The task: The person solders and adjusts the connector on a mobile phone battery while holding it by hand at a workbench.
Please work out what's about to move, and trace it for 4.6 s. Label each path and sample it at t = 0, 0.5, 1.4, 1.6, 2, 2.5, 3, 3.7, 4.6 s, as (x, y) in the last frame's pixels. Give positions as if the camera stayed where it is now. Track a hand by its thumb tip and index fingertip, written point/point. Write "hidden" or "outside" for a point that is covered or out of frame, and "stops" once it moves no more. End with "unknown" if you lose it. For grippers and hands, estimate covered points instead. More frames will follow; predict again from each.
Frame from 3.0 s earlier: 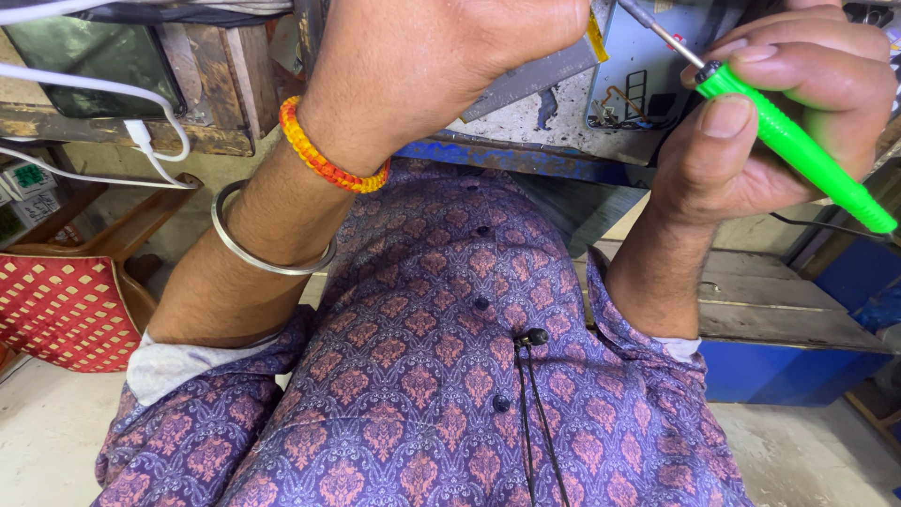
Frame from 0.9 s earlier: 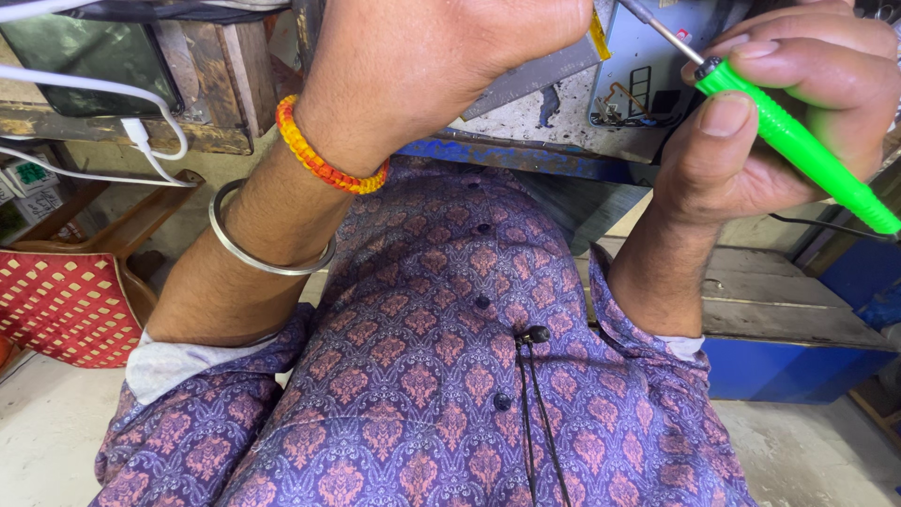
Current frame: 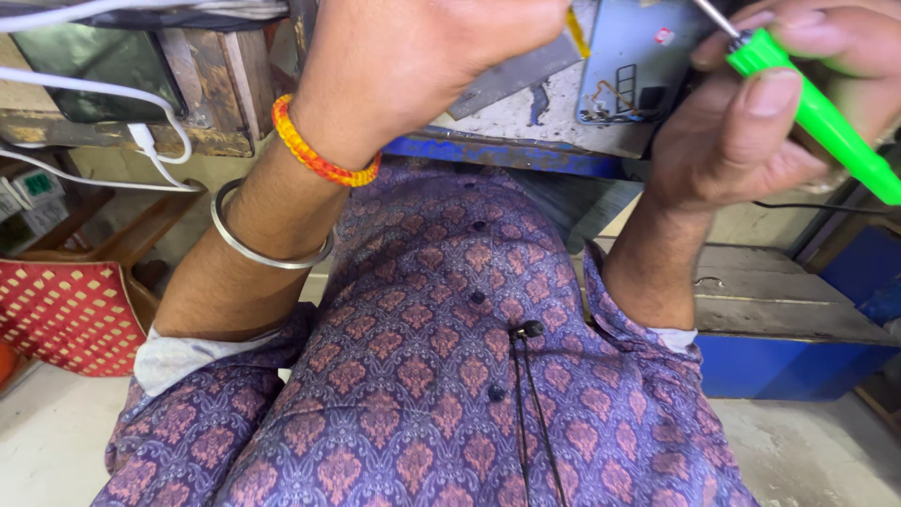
silver phone battery with yellow tape: (515, 62) (510, 111) (479, 174) (481, 171) (477, 160) (520, 114) (478, 125) (492, 134) (498, 130)
green-handled soldering iron: (791, 92) outside outside outside outside stops
left hand: (503, 28)/(531, 19) (535, 65)/(545, 36) (490, 133)/(502, 106) (491, 133)/(501, 109) (490, 121)/(500, 94) (493, 98)/(500, 38) (471, 104)/(479, 78) (488, 115)/(493, 96) (490, 107)/(492, 86)
right hand: (773, 90)/(806, 33) outside outside outside (877, 67)/(789, 142) (538, 149)/(512, 143) (825, 89)/(836, 71) (835, 28)/(845, 41) outside

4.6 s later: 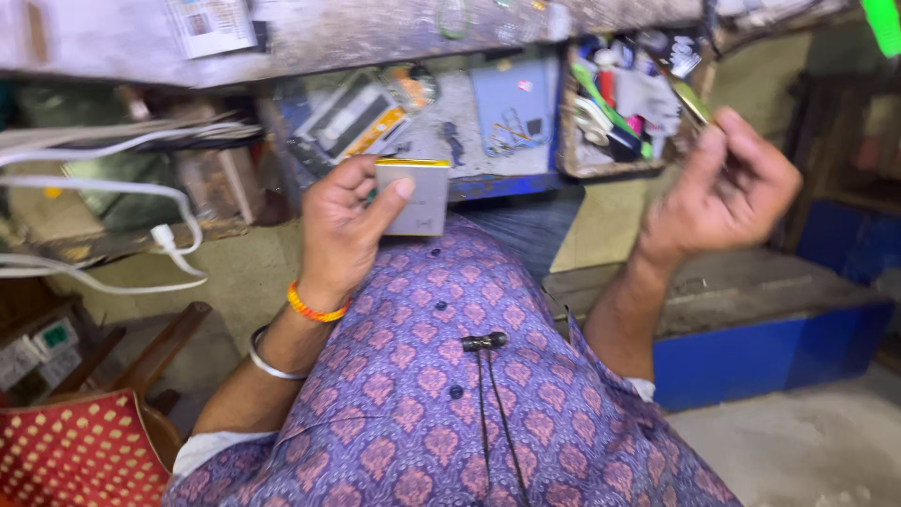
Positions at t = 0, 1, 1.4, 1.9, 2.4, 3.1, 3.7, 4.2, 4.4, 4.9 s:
silver phone battery with yellow tape: (412, 197) (389, 210) (407, 210) (391, 211) (410, 202) (408, 192) (423, 192) (419, 193) (419, 195) (425, 198)
metal scissors with brass handles: (687, 99) (367, 289) (240, 364) hidden hidden hidden hidden hidden hidden hidden
green toothbrush: (607, 108) (607, 108) (607, 108) (607, 108) (607, 108) (687, 112) (592, 85) (632, 90) (684, 111) (640, 59)
white plastic magnifier: (591, 121) (591, 121) (591, 121) (591, 121) (591, 121) (640, 99) (592, 104) stops
small white cloth: (643, 97) (643, 97) (643, 97) (643, 97) (643, 97) (643, 97) (643, 97) (643, 97) (643, 97) (687, 111)
left hand: (400, 182)/(400, 168) (375, 197)/(379, 179) (383, 197)/(393, 189) (381, 199)/(386, 182) (405, 193)/(408, 185) (404, 178)/(404, 166) (418, 180)/(419, 165) stops
right hand: (718, 131)/(745, 141) outside (274, 333)/(253, 326) (128, 347)/(116, 327) (613, 162)/(612, 151) (635, 105)/(665, 93) (594, 131)/(617, 100) (633, 124)/(656, 119) (676, 146)/(699, 145) (647, 85)/(686, 51)

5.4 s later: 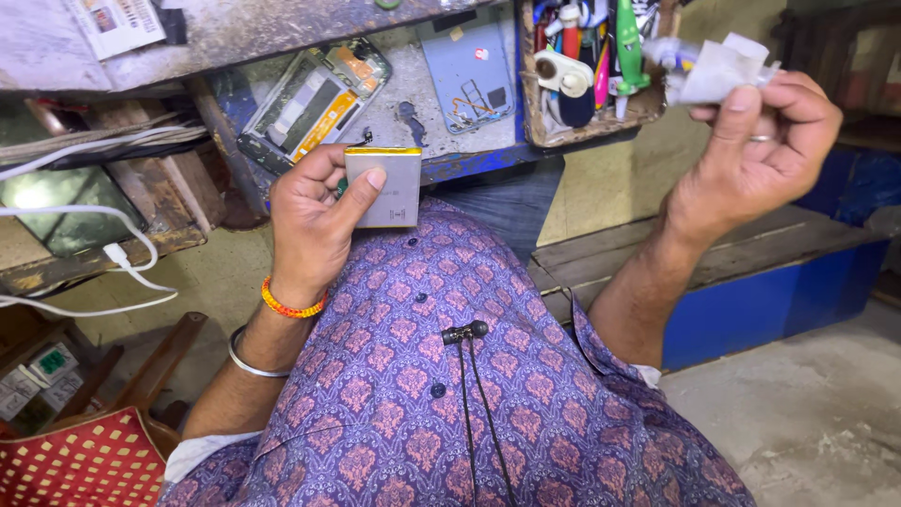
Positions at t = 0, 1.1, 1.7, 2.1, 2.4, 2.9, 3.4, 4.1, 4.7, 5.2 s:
small white cloth: (721, 70) hidden (591, 58) stops
blue and white T-7000 glue tube: hidden hidden (591, 26) (631, 30) (661, 36) (697, 72) (640, 144) (623, 19) (620, 33) (630, 20)
red screwdriver with white cap: (570, 38) hidden hidden (640, 98) (643, 99) (651, 102) stops
right hand: (738, 89)/(763, 93) (547, 53)/(541, 8) (567, 78)/(580, 67) (726, 57)/(738, 29) (763, 59)/(755, 35) (785, 83)/(789, 56) (698, 81)/(719, 47) (640, 74)/(689, 59) (634, 78)/(615, 85) (534, 19)/(542, 20)

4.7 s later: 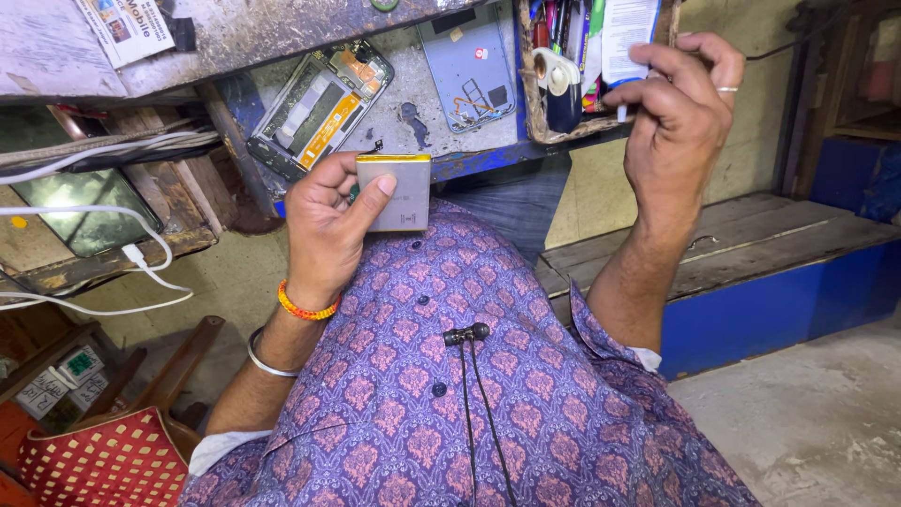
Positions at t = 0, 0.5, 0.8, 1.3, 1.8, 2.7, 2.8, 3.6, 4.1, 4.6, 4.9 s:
silver phone battery with yellow tape: (393, 193) (396, 195) (387, 196) (392, 196) (391, 196) (392, 194) (397, 196) (376, 209) (356, 227) (373, 224) (358, 151)
blue and white T-7000 glue tube: (628, 39) (637, 27) (643, 18) (643, 18) (643, 18) (638, 43) (639, 52) stops
left hand: (385, 181)/(385, 163) (389, 184)/(387, 164) (380, 185)/(379, 167) (385, 185)/(386, 167) (383, 185)/(381, 168) (384, 184)/(383, 167) (389, 185)/(389, 169) (366, 198)/(367, 179) (342, 211)/(342, 184) (354, 203)/(355, 166) (332, 112)/(356, 95)
right hand: (643, 82)/(624, 90) (542, 28)/(550, 28) (560, 30)/(569, 44) (543, 24)/(552, 43) (554, 20)/(551, 31) (636, 85)/(631, 97) (683, 76)/(682, 62) (459, 96)/(465, 98) (429, 39)/(429, 27) (386, 14)/(406, 20) (414, 4)/(432, 22)

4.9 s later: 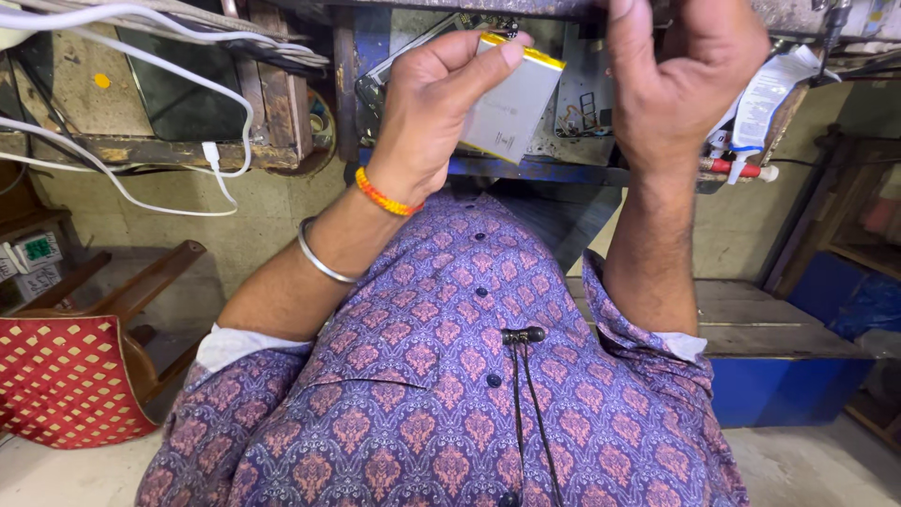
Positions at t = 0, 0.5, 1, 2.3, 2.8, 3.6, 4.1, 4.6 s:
silver phone battery with yellow tape: (510, 101) (499, 84) stops
left hand: (510, 54)/(529, 48) (500, 23)/(516, 44) (499, 25)/(508, 36) (498, 27)/(509, 34) (500, 25)/(510, 41) stops
right hand: outside/(636, 4) (553, 24)/(548, 19) (542, 32)/(543, 23) (541, 37)/(538, 25) stops

